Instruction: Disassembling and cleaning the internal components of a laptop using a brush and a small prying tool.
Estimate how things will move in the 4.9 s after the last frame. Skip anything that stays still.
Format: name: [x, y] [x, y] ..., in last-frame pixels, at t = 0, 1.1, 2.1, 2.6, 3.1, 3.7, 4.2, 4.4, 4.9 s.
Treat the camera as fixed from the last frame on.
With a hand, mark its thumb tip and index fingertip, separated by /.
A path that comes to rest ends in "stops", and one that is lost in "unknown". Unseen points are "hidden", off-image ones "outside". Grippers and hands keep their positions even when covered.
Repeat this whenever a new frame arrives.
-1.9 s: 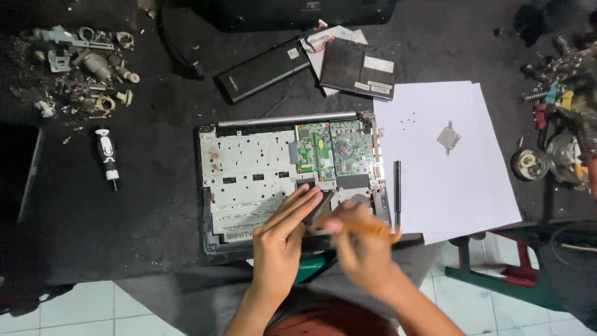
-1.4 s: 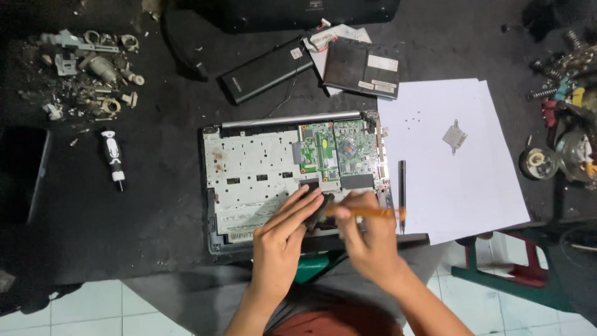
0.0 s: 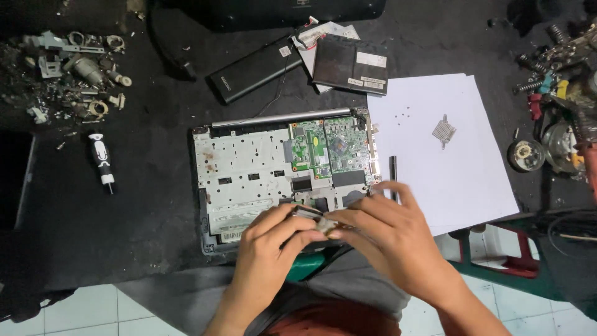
orange-handled brush: [349, 227] [347, 222] [355, 224] [352, 223] [355, 223] [354, 212] [354, 211] [357, 212] [364, 216]
small laptop cooling fan: [306, 218] [304, 228] [303, 227] [298, 228] [298, 230] [300, 219] [299, 218] [300, 220] [306, 216]
left hand: [315, 232]/[318, 233] [317, 237]/[311, 222] [314, 239]/[305, 218] [315, 232]/[306, 215] [320, 234]/[310, 222] [318, 223]/[311, 210] [320, 220]/[311, 205] [321, 224]/[312, 209] [326, 222]/[319, 207]
right hand: [332, 231]/[329, 215] [329, 224]/[331, 214] [327, 230]/[335, 221] [329, 229]/[332, 224] [332, 231]/[336, 217] [327, 217]/[328, 193] [330, 217]/[325, 214] [331, 219]/[324, 219] [336, 214]/[341, 209]

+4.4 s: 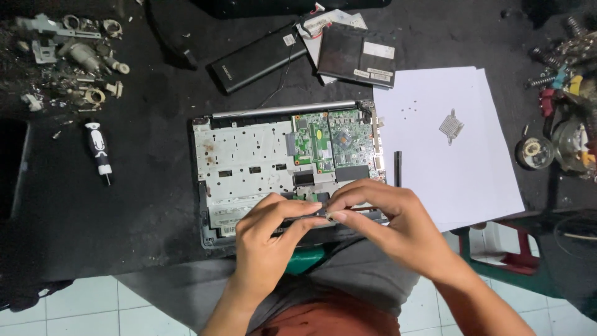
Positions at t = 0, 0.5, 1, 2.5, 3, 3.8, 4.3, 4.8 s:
orange-handled brush: [362, 209] [368, 213] [360, 213] [361, 196] [348, 197] [344, 196] [346, 202] [336, 223]
small laptop cooling fan: [302, 216] [308, 212] [300, 211] [304, 201] [293, 201] [299, 208] [303, 215] [296, 208]
left hand: [323, 220]/[315, 205] [329, 218]/[322, 203] [321, 217]/[314, 201] [319, 215]/[319, 195] [294, 188]/[305, 188] [302, 180]/[311, 190] [305, 188]/[313, 198] [296, 178]/[308, 189]
right hand: [334, 216]/[328, 216] [339, 210]/[346, 205] [332, 214]/[337, 204] [330, 205]/[328, 187] [332, 207]/[329, 183] [335, 197]/[347, 203] [340, 204]/[352, 207] [328, 224]/[342, 232]

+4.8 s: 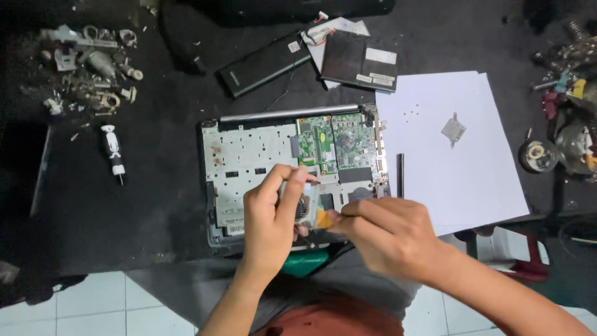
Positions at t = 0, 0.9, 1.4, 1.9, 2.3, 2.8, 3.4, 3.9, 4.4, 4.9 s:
orange-handled brush: [340, 220] [348, 199] [345, 205] [340, 214] [341, 214] [345, 194] [384, 233] [384, 238] [395, 215] [396, 203]
small laptop cooling fan: [301, 205] [312, 210] [309, 211] [307, 199] [308, 203] [310, 201] [276, 203] [300, 240] [309, 257] [305, 213]
left hand: [301, 176]/[313, 188] [310, 183]/[323, 198] [310, 185]/[318, 196] [307, 166]/[316, 180] [304, 172]/[314, 188] [309, 169]/[318, 185] [269, 161]/[285, 182] [299, 190]/[313, 216] [314, 203]/[329, 230] [299, 178]/[311, 185]
right hand: [331, 221]/[345, 229] [347, 199]/[348, 207] [337, 206]/[357, 213] [340, 212]/[341, 220] [342, 205]/[343, 218] [343, 193]/[343, 202] [394, 230]/[375, 229] [395, 232]/[384, 241] [405, 209]/[406, 202] [401, 203]/[383, 202]

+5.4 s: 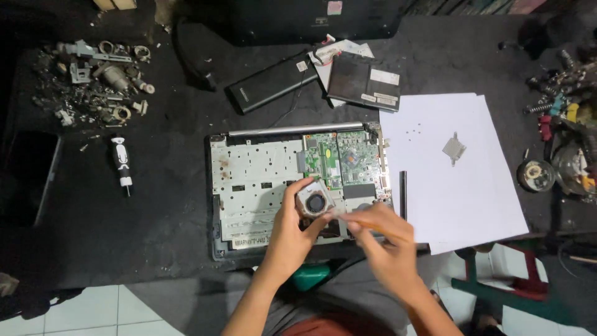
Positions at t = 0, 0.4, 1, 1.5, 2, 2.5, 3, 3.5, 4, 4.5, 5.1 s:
orange-handled brush: [369, 225] [348, 214] [368, 208] [357, 207] [367, 205] [341, 231] [376, 192] [387, 184] [360, 207] [406, 207] [451, 222]
small laptop cooling fan: [315, 202] [315, 204] [322, 207] [320, 205] [329, 210] [325, 203] [324, 197] [315, 196] [310, 198] [307, 200] [311, 204]
left hand: [329, 215]/[314, 181] [332, 219]/[316, 181] [333, 220]/[322, 179] [334, 219]/[320, 178] [344, 231]/[327, 186] [325, 228]/[333, 183] [317, 208]/[319, 188] [313, 207]/[317, 185] [291, 195]/[303, 180] [292, 194]/[305, 180] [301, 197]/[312, 180]
right hand: [351, 224]/[343, 215] [322, 213]/[319, 215] [346, 199]/[344, 203] [337, 204]/[335, 212] [345, 200]/[345, 198] [326, 226]/[324, 229] [360, 182]/[352, 188] [370, 174]/[363, 180] [345, 196]/[339, 204] [385, 198]/[380, 201] [443, 211]/[430, 209]

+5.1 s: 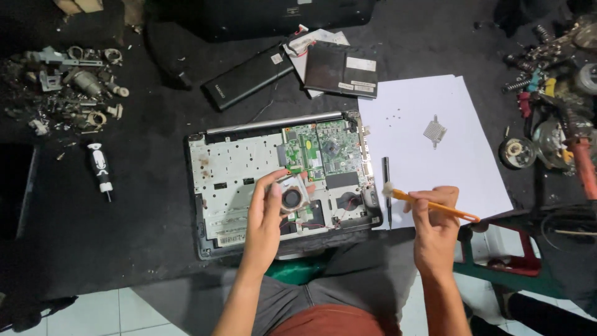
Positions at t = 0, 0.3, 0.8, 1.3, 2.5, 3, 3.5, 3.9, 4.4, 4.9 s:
orange-handled brush: [431, 204] [453, 192] [442, 178] [448, 179] [386, 203] [376, 205] [379, 200] [348, 218] [359, 201] [367, 190]
small laptop cooling fan: [290, 196] [288, 192] [290, 194] [293, 192] [319, 199] [315, 197] [304, 195] [306, 193] [307, 196] [309, 191]
left hand: [279, 190]/[290, 172] [298, 198]/[286, 172] [298, 198]/[290, 175] [301, 196]/[287, 177] [315, 209]/[323, 192] [314, 206]/[321, 191] [297, 197]/[306, 193] [312, 206]/[302, 182] [320, 201]/[306, 196] [318, 199]/[305, 191]
right hand: [422, 194]/[410, 193] [444, 182]/[435, 184] [431, 170]/[425, 172] [438, 169]/[429, 170] [378, 197]/[373, 194] [367, 200]/[364, 203] [376, 198]/[366, 193] [338, 218]/[330, 221] [349, 194]/[340, 206] [360, 188]/[349, 187]

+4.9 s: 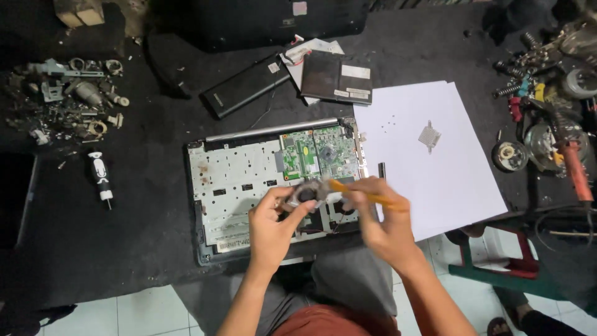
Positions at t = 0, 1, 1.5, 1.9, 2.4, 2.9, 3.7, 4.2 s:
orange-handled brush: [362, 194] [379, 285] [381, 283] [383, 284] [434, 207] [412, 176] [418, 172] [418, 172]
small laptop cooling fan: [306, 195] [330, 69] [323, 75] stops
left hand: [315, 203]/[302, 195] [332, 69]/[319, 52] [300, 128]/[303, 112] [253, 204]/[258, 198] [246, 193]/[250, 189] [252, 197]/[255, 193] [370, 212]/[361, 185] [375, 219]/[365, 190]
right hand: [355, 192]/[344, 191] [368, 263]/[369, 292] [369, 259]/[369, 288] [374, 256]/[372, 295] [421, 196]/[428, 225] [409, 175]/[418, 156] [372, 194]/[372, 188] [372, 194]/[370, 188]

